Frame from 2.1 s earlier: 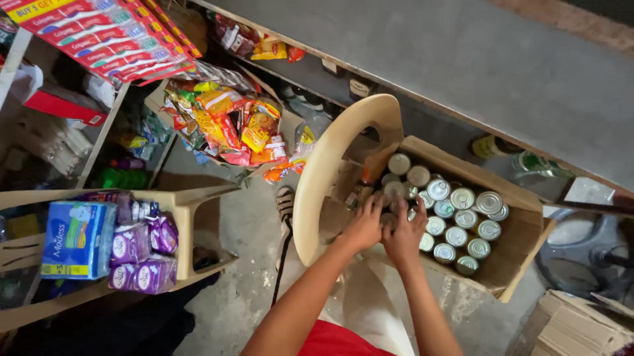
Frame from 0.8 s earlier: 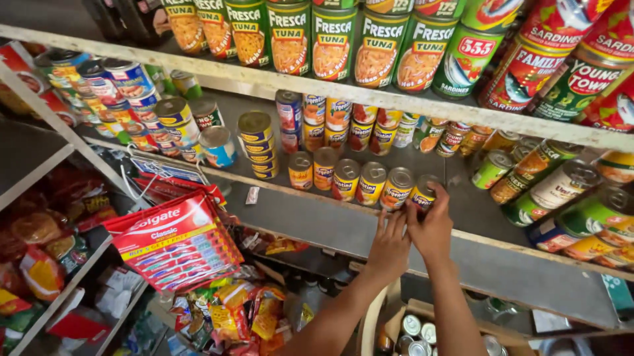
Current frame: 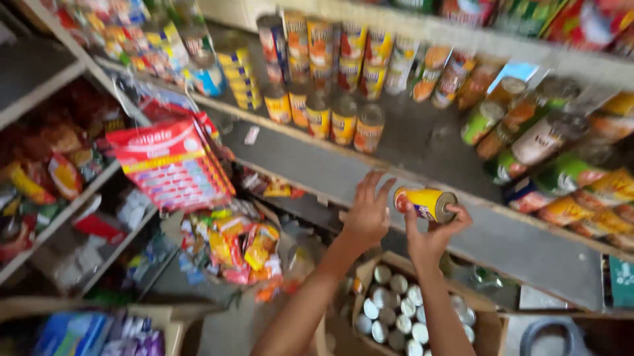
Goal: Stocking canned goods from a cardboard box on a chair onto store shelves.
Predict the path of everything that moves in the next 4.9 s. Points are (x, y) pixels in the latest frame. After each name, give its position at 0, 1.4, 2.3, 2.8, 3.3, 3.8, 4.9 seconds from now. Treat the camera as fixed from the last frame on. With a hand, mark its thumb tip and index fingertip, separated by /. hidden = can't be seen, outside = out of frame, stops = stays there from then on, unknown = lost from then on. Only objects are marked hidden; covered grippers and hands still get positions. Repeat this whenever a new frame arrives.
yellow and red Argentina can: (424, 204) (415, 285) hidden hidden hidden hidden hidden
yellow-orange Argentina can: (369, 130) (369, 130) (369, 130) (373, 118) (374, 123) (432, 173) (427, 303)
left hand: (387, 210)/(391, 178) (384, 317)/(389, 293) (371, 214)/(373, 181) (351, 187)/(358, 150) (350, 184)/(356, 150) (359, 188)/(359, 150) (399, 327)/(406, 298)
right hand: (410, 206)/(449, 206) (416, 313)/(416, 284) (381, 213)/(384, 192) (355, 129)/(392, 95) (358, 135)/(404, 105) (411, 181)/(450, 159) (432, 314)/(440, 293)

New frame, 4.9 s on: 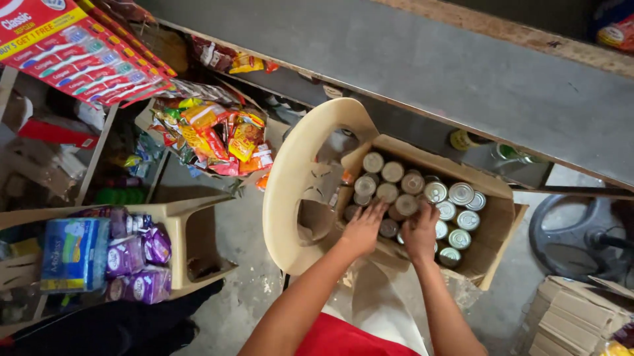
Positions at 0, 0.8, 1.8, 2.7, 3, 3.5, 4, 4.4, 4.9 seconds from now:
yellow and red Argentina can: outside outside outside (438, 211) (431, 233) (439, 222) hidden hidden hidden
left hand: (374, 231)/(384, 202) (307, 139)/(320, 97) (224, 66)/outside (404, 225)/(410, 200) (378, 249)/(396, 223) (380, 244)/(390, 217) (328, 155)/(335, 123) (196, 53)/outside (183, 56)/outside
right hand: (410, 220)/(421, 199) (343, 129)/(340, 111) outside (436, 220)/(460, 217) (420, 244)/(436, 232) (423, 237)/(430, 216) (346, 145)/(343, 129) (168, 7)/outside outside

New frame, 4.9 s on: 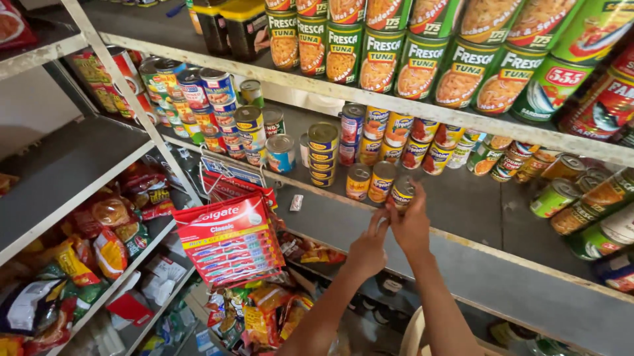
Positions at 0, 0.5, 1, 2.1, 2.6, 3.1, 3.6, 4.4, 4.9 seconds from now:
yellow and red Argentina can: (400, 194) (456, 225) outside hidden hidden hidden hidden hidden hidden
orange Argentina can: (381, 182) (381, 182) (381, 182) (381, 182) (381, 182) (376, 174) (377, 176) (469, 319) outside
left hand: (381, 251)/(387, 217) (408, 253)/(417, 226) outside outside (409, 275)/(413, 254) (350, 222)/(338, 189) (351, 220)/(336, 191) (455, 292)/(471, 301) outside
right hand: (388, 205)/(416, 181) (449, 226)/(476, 217) outside outside (425, 288)/(432, 269) (353, 189)/(357, 179) (356, 190)/(360, 184) outside/(515, 322) outside

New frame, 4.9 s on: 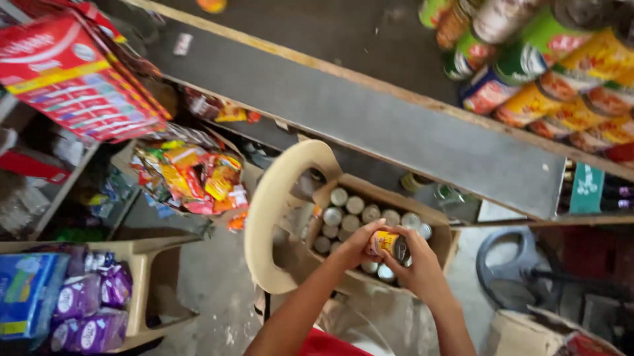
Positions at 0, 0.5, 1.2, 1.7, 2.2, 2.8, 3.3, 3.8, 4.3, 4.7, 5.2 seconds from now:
orange Argentina can: (387, 245) (427, 236) hidden hidden hidden hidden hidden hidden hidden hidden hidden
orange Argentina can: outside outside outside outside outside (204, 1) (284, 105) (373, 234) (425, 245) hidden hidden
left hand: (382, 220)/(393, 233) (407, 262)/(414, 230) (390, 215)/(389, 180) (254, 118)/(236, 68) (204, 79)/(178, 12) (181, 28)/(171, 6) (238, 83)/(257, 103) (356, 216)/(361, 219) (391, 245)/(387, 232) (378, 241)/(386, 218) (243, 66)/(251, 45)
right hand: (383, 256)/(394, 230) (421, 238)/(431, 230) (391, 214)/(395, 195) (244, 116)/(239, 83) (159, 13)/outside (139, 0)/outside (226, 104)/(236, 65) (367, 244)/(369, 218) (424, 256)/(421, 237) (409, 238)/(411, 220) (272, 47)/(265, 22)

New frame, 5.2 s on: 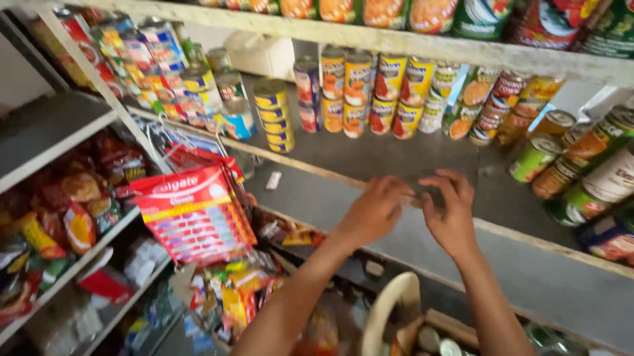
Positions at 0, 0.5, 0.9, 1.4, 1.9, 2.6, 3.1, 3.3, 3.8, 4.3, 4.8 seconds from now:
orange Argentina can: (359, 77) (332, 62) (348, 110) (342, 142) stops
yellow and red Argentina can: (417, 81) (417, 81) (417, 81) (404, 79) (403, 138) (356, 150) stops
yellow and red Argentina can: (389, 77) (389, 77) (389, 77) (389, 77) (365, 65) (348, 145) stops
orange Argentina can: (333, 72) (333, 72) (333, 72) (333, 72) (333, 72) (333, 72) (331, 89) (377, 98) (379, 128) (373, 126) (366, 124)
orange Argentina can: (333, 115) (333, 115) (333, 115) (333, 115) (333, 115) (323, 106) (314, 98) (323, 102) (318, 128) (309, 125) (297, 122)
orange Argentina can: (355, 119) (355, 119) (355, 119) (355, 119) (355, 119) (355, 119) (355, 119) (355, 119) (355, 119) (349, 113) (330, 132)
left hand: (400, 212)/(414, 198) (333, 155)/(333, 136) (330, 155)/(320, 125) (357, 88)/(356, 52) (364, 83)/(368, 61) (334, 125)/(334, 105) (307, 129)/(312, 102) (322, 104)/(322, 89) (322, 121)/(326, 111) (344, 109)/(342, 95) (343, 124)/(339, 115)
right hand: (425, 199)/(425, 182) (324, 80)/(339, 41) (334, 120)/(366, 97) (389, 74)/(401, 54) (402, 147)/(423, 125) (340, 90)/(341, 77) (328, 87)/(340, 77) (380, 100)/(391, 90) (383, 122)/(384, 118) (373, 101)/(380, 93) (373, 96)/(378, 93)

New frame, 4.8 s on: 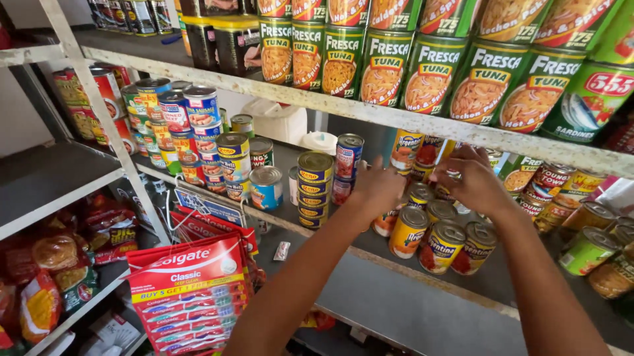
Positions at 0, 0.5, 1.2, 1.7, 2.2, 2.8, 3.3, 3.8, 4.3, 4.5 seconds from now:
orange Argentina can: (405, 149) (405, 149) (408, 146) (406, 163) (400, 172) hidden hidden hidden hidden hidden
yellow and red Argentina can: (455, 154) (455, 154) (455, 154) (452, 163) (445, 175) (445, 175) hidden hidden hidden hidden
yellow and red Argentina can: (428, 151) (428, 151) (428, 151) (428, 151) (428, 151) (476, 158) (506, 175) hidden hidden hidden
left hand: (399, 206)/(393, 196) (398, 199)/(401, 173) (416, 149)/(405, 125) (410, 162)/(405, 136) (400, 168)/(392, 164) (411, 176)/(402, 163) (433, 169)/(430, 154) (426, 170)/(423, 166) (431, 177)/(436, 175) (419, 181)/(423, 169)
right hand: (434, 181)/(438, 177) (458, 213)/(459, 206) (462, 149)/(476, 129) (463, 161)/(471, 153) (443, 160)/(452, 147) (481, 158)/(484, 142) (492, 174)/(504, 175) (459, 173)/(465, 173) (470, 201)/(461, 195) (455, 194)/(441, 181)

